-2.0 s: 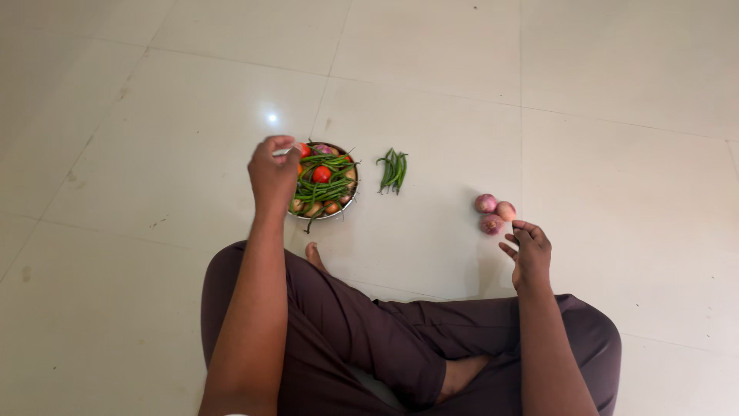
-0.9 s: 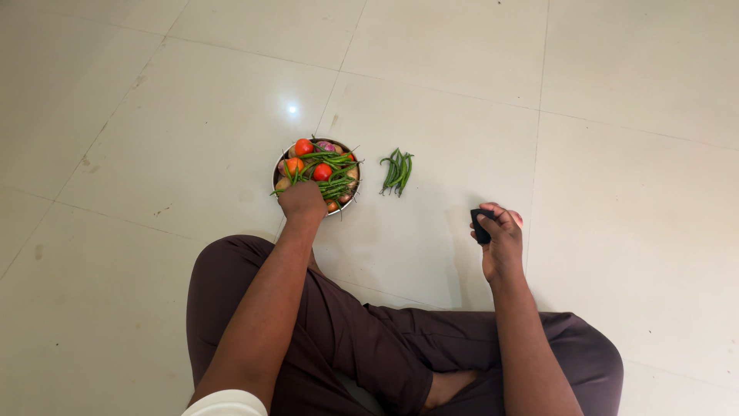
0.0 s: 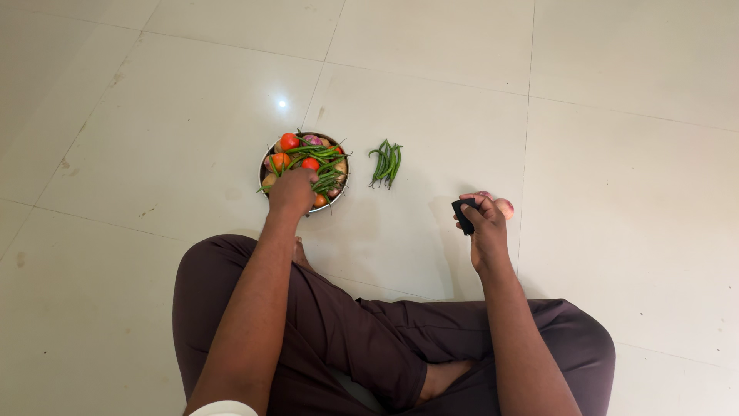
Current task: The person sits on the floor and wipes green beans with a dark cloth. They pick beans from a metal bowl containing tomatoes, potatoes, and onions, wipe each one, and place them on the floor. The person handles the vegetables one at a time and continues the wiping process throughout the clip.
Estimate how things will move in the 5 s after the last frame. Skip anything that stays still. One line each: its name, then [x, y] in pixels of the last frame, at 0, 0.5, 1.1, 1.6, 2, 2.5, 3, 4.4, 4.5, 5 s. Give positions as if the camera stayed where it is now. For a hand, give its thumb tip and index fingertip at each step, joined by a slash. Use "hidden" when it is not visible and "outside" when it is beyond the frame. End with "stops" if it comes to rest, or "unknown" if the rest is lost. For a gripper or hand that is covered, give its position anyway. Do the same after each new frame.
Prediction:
dark cloth: [464, 215] [462, 217] [431, 234] [435, 229] [450, 221] [437, 229] [430, 221] [439, 224] [440, 225] [427, 222]
dark green bean: hidden hidden [366, 175] [423, 210] [427, 218] [422, 223] [424, 219] [436, 205] stops
green bean: hidden hidden [368, 179] [418, 213] [424, 221] [409, 239] [410, 240] [394, 207] [394, 209] [387, 205]
light green bean: hidden hidden [382, 179] [442, 203] [445, 193] [397, 197] [401, 223] [390, 215] [389, 216] [381, 214]
left hand: [310, 193]/[315, 180] [327, 185]/[322, 174] [366, 173]/[358, 167] [419, 211]/[412, 204] [412, 196]/[410, 183] [398, 200]/[402, 199] [402, 228]/[411, 230] [418, 225]/[420, 227] [419, 227]/[422, 230] [418, 229]/[414, 226]
right hand: [463, 207]/[461, 199] [462, 208]/[459, 202] [426, 224]/[417, 219] [438, 208]/[429, 204] [432, 212]/[431, 214] [422, 222]/[416, 217] [429, 215]/[417, 207] [431, 209]/[427, 208] [432, 210]/[427, 207] [433, 214]/[433, 209]

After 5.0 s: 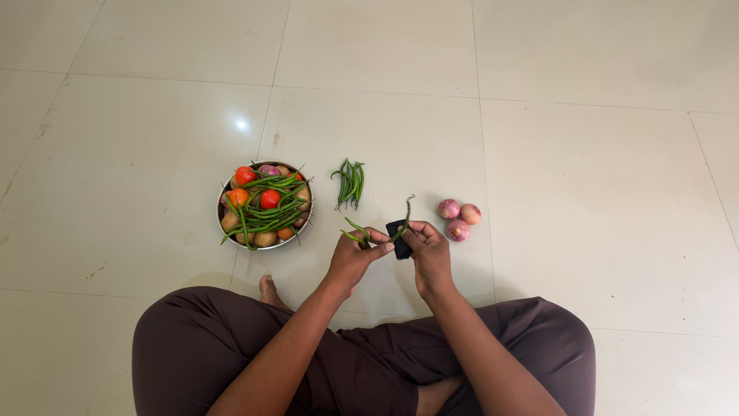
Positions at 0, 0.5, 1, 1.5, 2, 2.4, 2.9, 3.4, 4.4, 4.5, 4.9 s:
dark cloth: [400, 238] [392, 235] [422, 215] [413, 219] [452, 196] [446, 199] [406, 220] [392, 233] [401, 229] [415, 221] [390, 236]
dark green bean: [404, 223] [405, 218] [406, 229] [405, 226] [386, 210] [346, 180] [350, 184] hidden hidden hidden hidden
green bean: [357, 226] [354, 223] [362, 225] [362, 226] [345, 218] [340, 216] [332, 214] [390, 221] [405, 221] stops
light green bean: [352, 237] [351, 235] [357, 237] [352, 235] [339, 229] [341, 233] [344, 237] [370, 237] stops
left hand: [391, 247]/[388, 244] [384, 244]/[380, 243] [389, 245]/[385, 246] [386, 243]/[383, 244] [375, 234]/[372, 233] [347, 193]/[336, 189] [352, 223]/[353, 223] [381, 241]/[381, 241] [379, 249]/[385, 250] [380, 247]/[387, 250] [383, 249]/[379, 249]
right hand: [405, 229]/[404, 223] [392, 243]/[394, 216] [421, 218]/[431, 196] [415, 219]/[420, 200] [452, 198]/[465, 185] [446, 200]/[453, 189] [409, 224]/[411, 207] [389, 236]/[393, 217] [401, 229]/[407, 211] [417, 221]/[424, 203] [390, 239]/[392, 221]

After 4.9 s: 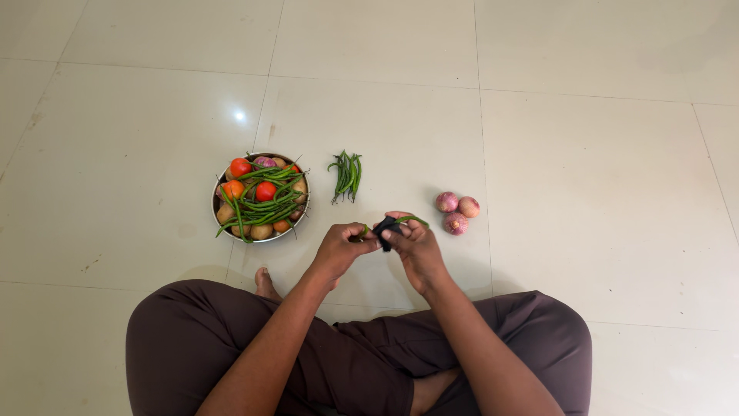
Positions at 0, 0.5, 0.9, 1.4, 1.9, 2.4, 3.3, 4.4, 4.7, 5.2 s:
dark cloth: [387, 231] [385, 235] [404, 222] [418, 212] [413, 216] [411, 214] [399, 221] [431, 206] [411, 214] [386, 223]
green bean: [404, 220] [393, 216] [402, 220] [401, 225] [403, 224] [398, 221] [394, 223] [339, 175] [355, 178] hidden
light green bean: [364, 232] [362, 234] [366, 232] [364, 237] [366, 238] [363, 236] [359, 231] [343, 212] [340, 208] [373, 211]
left hand: [379, 245]/[376, 244] [376, 245]/[367, 243] [380, 238]/[378, 237] [379, 243]/[378, 238] [384, 243]/[384, 242] [382, 243]/[379, 240] [374, 242]/[372, 233] [341, 184]/[332, 181] [339, 222]/[343, 216] [369, 235]/[371, 225]
right hand: [387, 234]/[388, 216] [381, 240]/[387, 212] [401, 224]/[408, 200] [415, 217]/[422, 195] [416, 217]/[421, 202] [415, 216]/[417, 203] [397, 223]/[402, 203] [426, 211]/[430, 193] [415, 220]/[414, 201] [388, 231]/[387, 212]

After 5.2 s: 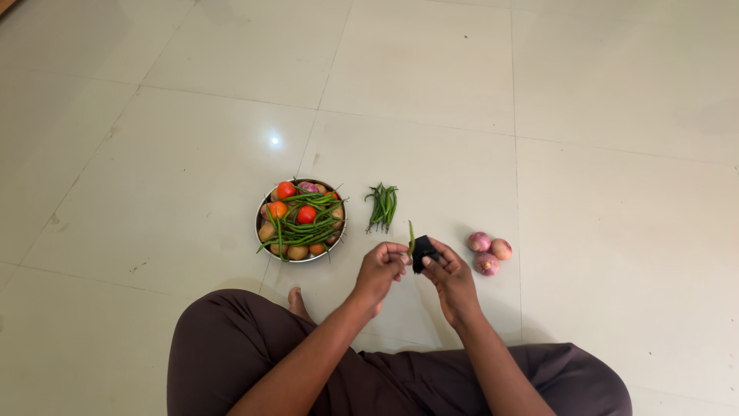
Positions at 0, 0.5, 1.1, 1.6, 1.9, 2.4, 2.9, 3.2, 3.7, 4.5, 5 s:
dark cloth: [424, 252] [440, 252] [445, 249] [424, 257] [451, 247] [435, 250] [438, 249] [466, 239] [425, 253] [435, 251] [424, 255]
light green bean: [411, 239] [438, 250] [437, 254] [443, 251] [437, 254] [434, 251] [441, 249] [439, 249] [438, 247] [444, 250] [429, 247]
left hand: [405, 262]/[408, 253] [415, 267]/[418, 268] [418, 270]/[418, 274] [416, 270]/[415, 269] [418, 273]/[413, 270] [416, 272]/[409, 271] [418, 271]/[413, 270] [417, 270]/[415, 272] [411, 266]/[415, 269] [419, 270]/[411, 270] [410, 271]/[400, 273]
right hand: [426, 260]/[425, 242] [440, 255]/[442, 240] [447, 251]/[450, 239] [426, 258]/[425, 247] [453, 245]/[454, 230] [432, 256]/[438, 238] [439, 250]/[441, 234] [466, 239]/[473, 230] [426, 257]/[427, 243] [436, 253]/[437, 240] [421, 260]/[425, 244]

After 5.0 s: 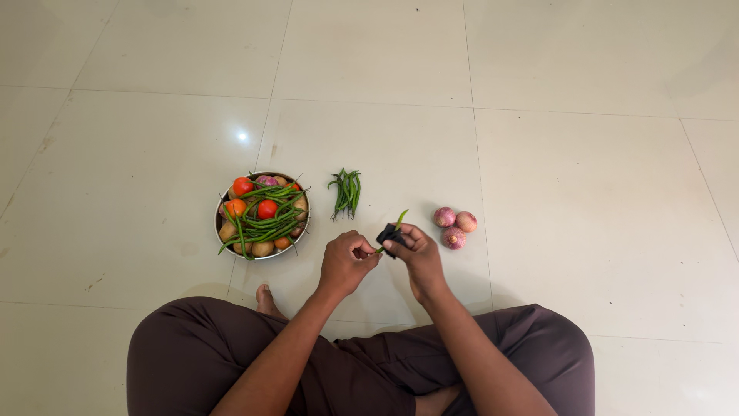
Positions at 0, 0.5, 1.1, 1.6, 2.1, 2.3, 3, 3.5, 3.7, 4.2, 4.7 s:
dark cloth: [390, 238] [402, 233] [389, 239] [386, 241] [394, 235] [402, 229] [430, 210] [428, 213] [426, 218] [416, 239] [411, 242]
light green bean: [394, 230] [399, 236] [397, 234] [391, 233] [390, 238] [381, 251] [345, 182] [349, 179] [349, 195] hidden hidden
left hand: [378, 256]/[368, 259] [380, 252]/[379, 253] [381, 257]/[372, 254] [378, 256]/[365, 240] [376, 254]/[379, 254] [378, 257]/[375, 257] [352, 190]/[340, 182] [357, 194]/[348, 191] [343, 194]/[335, 192] [260, 195]/[258, 197] [240, 175]/[236, 174]
right hand: [387, 244]/[390, 227] [398, 237]/[404, 219] [390, 241]/[392, 228] [381, 248]/[385, 232] [389, 244]/[392, 227] [397, 236]/[402, 222] [421, 216]/[427, 206] [424, 215]/[428, 200] [431, 218]/[428, 205] [414, 240]/[417, 225] [408, 243]/[408, 226]

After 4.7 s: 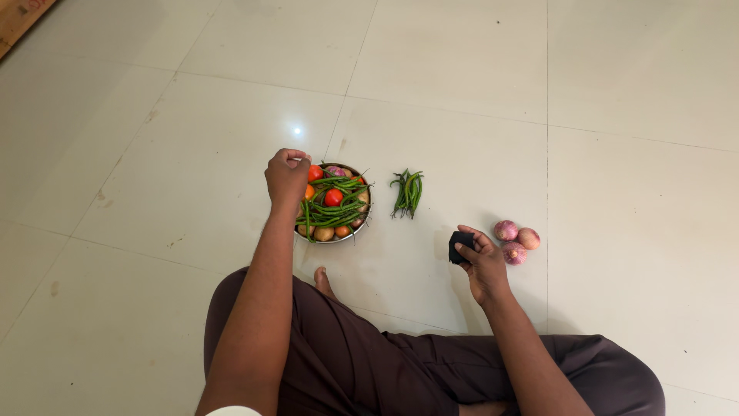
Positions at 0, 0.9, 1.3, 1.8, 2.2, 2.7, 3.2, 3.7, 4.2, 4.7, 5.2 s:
dark cloth: [461, 246] [459, 246] [456, 246] [456, 246] [457, 246] [451, 246] [435, 253] [453, 253] [451, 257] [445, 259] hidden
bunch of green beans: hidden [342, 181] [342, 179] [341, 173] [320, 147] [358, 209] [423, 229] [441, 231] [440, 238] [430, 234] [438, 241]
curved green bean: hidden hidden hidden hidden [346, 171] [359, 163] stops
left hand: [307, 160]/[303, 159] [323, 190]/[332, 174] [337, 189]/[339, 179] [332, 180]/[336, 171] [325, 159]/[320, 150] [359, 207]/[352, 202] [419, 234]/[412, 218] [414, 236]/[412, 212] [429, 250]/[426, 243] [423, 242]/[426, 238] [431, 263]/[437, 243]
right hand: [458, 246]/[459, 229] [457, 240]/[455, 234] [454, 239]/[451, 234] [453, 240]/[450, 234] [454, 239]/[451, 233] [448, 245]/[447, 226] [435, 239]/[426, 232] [456, 232]/[446, 230] [443, 235]/[435, 239] [427, 246]/[433, 257] [432, 243]/[437, 253]

